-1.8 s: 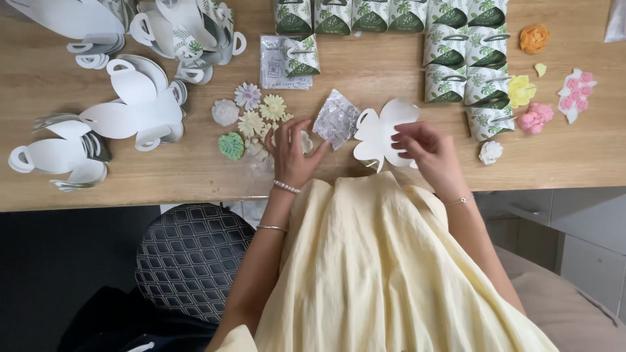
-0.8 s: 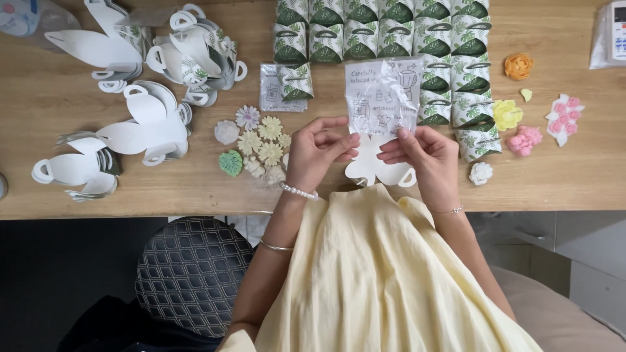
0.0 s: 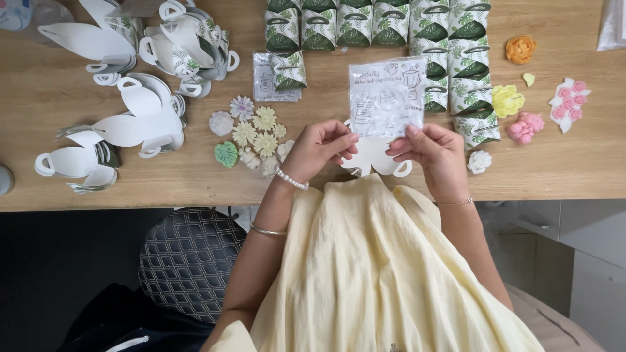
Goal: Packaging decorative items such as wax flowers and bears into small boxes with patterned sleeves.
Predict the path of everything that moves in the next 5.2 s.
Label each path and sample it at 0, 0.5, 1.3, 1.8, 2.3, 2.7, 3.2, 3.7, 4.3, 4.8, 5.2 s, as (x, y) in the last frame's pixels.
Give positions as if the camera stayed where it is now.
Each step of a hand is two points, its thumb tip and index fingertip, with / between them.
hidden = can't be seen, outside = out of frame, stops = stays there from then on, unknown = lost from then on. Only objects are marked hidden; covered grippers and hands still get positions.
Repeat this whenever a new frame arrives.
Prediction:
printed clear plastic bag: (386, 97) (377, 121) (336, 153) (279, 149) (259, 120) (278, 95) (276, 92) (251, 80) (269, 85) stops
leaf-patterned gift box: (289, 70) (289, 70) (289, 70) (289, 70) (283, 85) (312, 78) (281, 82) (277, 79) (292, 78) stops
leaf-patterned gift box with white interior: (435, 95) (435, 95) (435, 95) (435, 95) (435, 95) (435, 95) (435, 95) (435, 95) (435, 95) (418, 99) (421, 100)
left hand: (353, 137)/(353, 142) (358, 107)/(361, 97) (319, 126)/(323, 128) (256, 126)/(259, 125) (247, 94)/(247, 93) (261, 76)/(260, 79) (263, 67)/(252, 67) (271, 97)/(244, 75) (359, 146)/(363, 123) (400, 126)/(399, 87) (421, 118)/(427, 89)
right hand: (413, 128)/(404, 135) (403, 151)/(395, 155) (353, 129)/(353, 125) (309, 122)/(304, 117) (291, 102)/(278, 70) (319, 94)/(324, 69) (291, 92)/(283, 67) (279, 93)/(280, 54) (377, 179)/(385, 161) (433, 113)/(444, 94) (437, 111)/(443, 90)

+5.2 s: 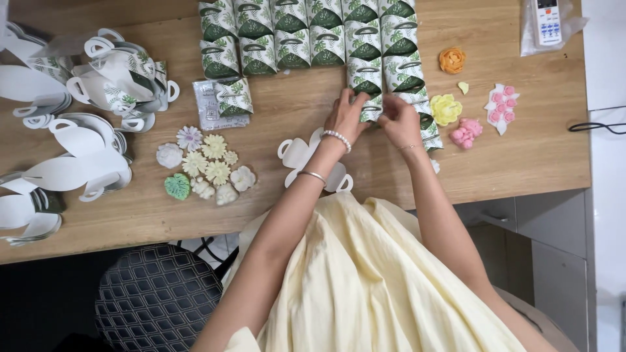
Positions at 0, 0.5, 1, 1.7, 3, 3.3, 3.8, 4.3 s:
leaf-patterned gift box with white interior: (370, 107) (340, 133) (340, 134) (335, 132) (327, 141) (328, 140) (330, 143) (347, 135)
left hand: (367, 126)/(368, 97) (344, 148)/(336, 124) (342, 148)/(339, 124) (319, 147)/(313, 127) (333, 153)/(330, 130) (331, 154)/(330, 131) (335, 159)/(331, 130) (345, 153)/(336, 128)
right hand: (382, 117)/(386, 96) (351, 128)/(353, 131) (349, 126)/(349, 133) (331, 147)/(334, 118) (331, 148)/(331, 128) (331, 146)/(332, 128) (339, 147)/(337, 129) (359, 150)/(363, 152)

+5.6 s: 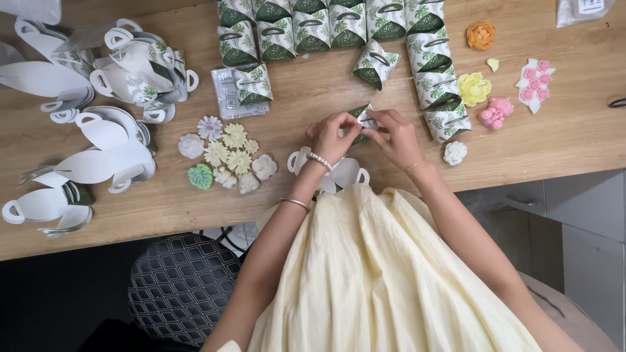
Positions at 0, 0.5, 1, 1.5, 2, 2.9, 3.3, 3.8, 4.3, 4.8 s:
leaf-patterned gift box with white interior: (360, 122) (361, 121) (359, 122) (352, 115) (357, 121) (336, 112) (344, 108) (305, 114) stops
printed clear plastic bag: hidden (357, 118) (357, 118) (353, 112) (357, 115) (353, 133) (374, 131) (345, 132) (358, 122) (358, 138)
cream wax bear: hidden (357, 119) (357, 119) (353, 112) (357, 118) (353, 134) (374, 132) (343, 137) (339, 124) hidden
left hand: (359, 128)/(354, 129) (353, 133)/(348, 121) (348, 157)/(352, 162) (348, 164)/(357, 164) (349, 167)/(355, 167) (327, 112)/(331, 107) (313, 107)/(321, 98) (327, 146)/(339, 94) (344, 140)/(339, 105) (343, 162)/(341, 129)
right hand: (366, 130)/(368, 112) (401, 122)/(406, 113) (402, 122)/(408, 121) (347, 120)/(365, 105) (352, 130)/(370, 115) (360, 138)/(362, 119) (388, 134)/(387, 118) (350, 157)/(364, 109) (383, 134)/(393, 112) (401, 137)/(406, 90)

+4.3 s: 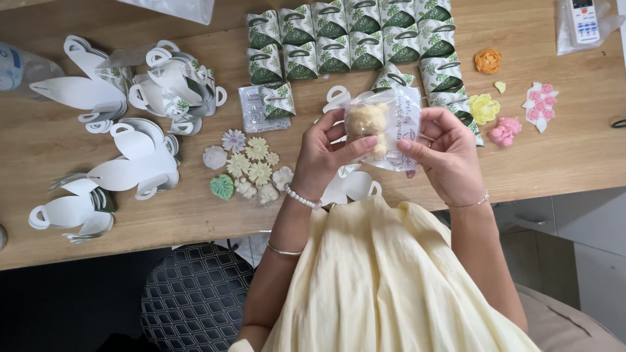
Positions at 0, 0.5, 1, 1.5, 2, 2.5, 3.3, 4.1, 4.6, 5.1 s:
printed clear plastic bag: (384, 127) (388, 138) (371, 122) (362, 135) (374, 140) (390, 136) (376, 146) (378, 147) (385, 158) (405, 147)
cream wax bear: (368, 128) hidden hidden hidden hidden hidden hidden hidden hidden (390, 145)
left hand: (370, 144)/(364, 114) (370, 163)/(371, 132) (360, 164)/(370, 160) (362, 174)/(373, 171) (362, 180)/(372, 176) (351, 181)/(345, 118) (393, 158)/(381, 133) (370, 171)/(353, 116) (376, 189)/(373, 139) (379, 126)/(384, 146)
right hand: (405, 140)/(414, 120) (425, 139)/(429, 98) (399, 146)/(402, 110) (383, 138)/(386, 119) (400, 140)/(400, 125) (419, 135)/(420, 123) (391, 141)/(396, 134) (440, 129)/(431, 130) (412, 167)/(406, 152) (412, 151)/(395, 141)

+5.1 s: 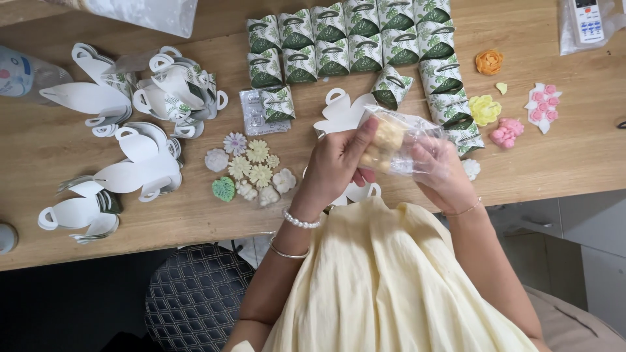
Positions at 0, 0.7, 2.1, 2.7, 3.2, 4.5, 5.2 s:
printed clear plastic bag: (399, 144) (337, 145) (322, 155) (327, 159) (329, 158) (332, 161) (343, 177)
cream wax bear: (383, 142) (398, 132) (395, 118) (395, 119) (403, 119) (398, 103) (395, 119)
left hand: (371, 122)/(379, 143) (304, 137)/(310, 174) (300, 141)/(307, 151) (306, 145)/(314, 145) (307, 145)/(315, 145) (309, 149)/(317, 149) (324, 144)/(341, 137)
right hand: (408, 147)/(391, 138) (408, 131)/(391, 118) (446, 106)/(391, 88) (448, 108)/(415, 76) (460, 104)/(408, 73) (460, 94)/(388, 83) (417, 127)/(393, 99)

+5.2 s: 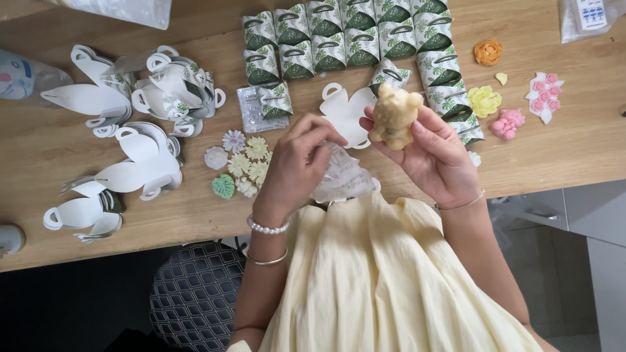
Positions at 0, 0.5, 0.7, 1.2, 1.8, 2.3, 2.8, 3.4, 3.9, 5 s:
printed clear plastic bag: (342, 176) (361, 193) (366, 191) (384, 204) (388, 188) (370, 188) (382, 178) (375, 160) (338, 158) (295, 133)
cream wax bear: (394, 116) (397, 119) (396, 123) (425, 124) (467, 169) (480, 155) (476, 147) (472, 150) stops
left hand: (323, 143)/(340, 135) (378, 139)/(376, 111) (383, 147)/(377, 109) (408, 160)/(413, 127) (406, 151)/(399, 138) (386, 152)/(375, 133) (393, 137)/(380, 134) (379, 132)/(363, 121) (313, 149)/(314, 151) (289, 135)/(283, 123)
right hand: (417, 124)/(393, 96) (387, 144)/(436, 96) (389, 145)/(416, 112) (426, 138)/(414, 114) (459, 181)/(469, 163) (479, 164)/(492, 150) (477, 153)/(485, 145) (379, 146)/(376, 124) (357, 127)/(352, 113) (328, 138)/(329, 123)

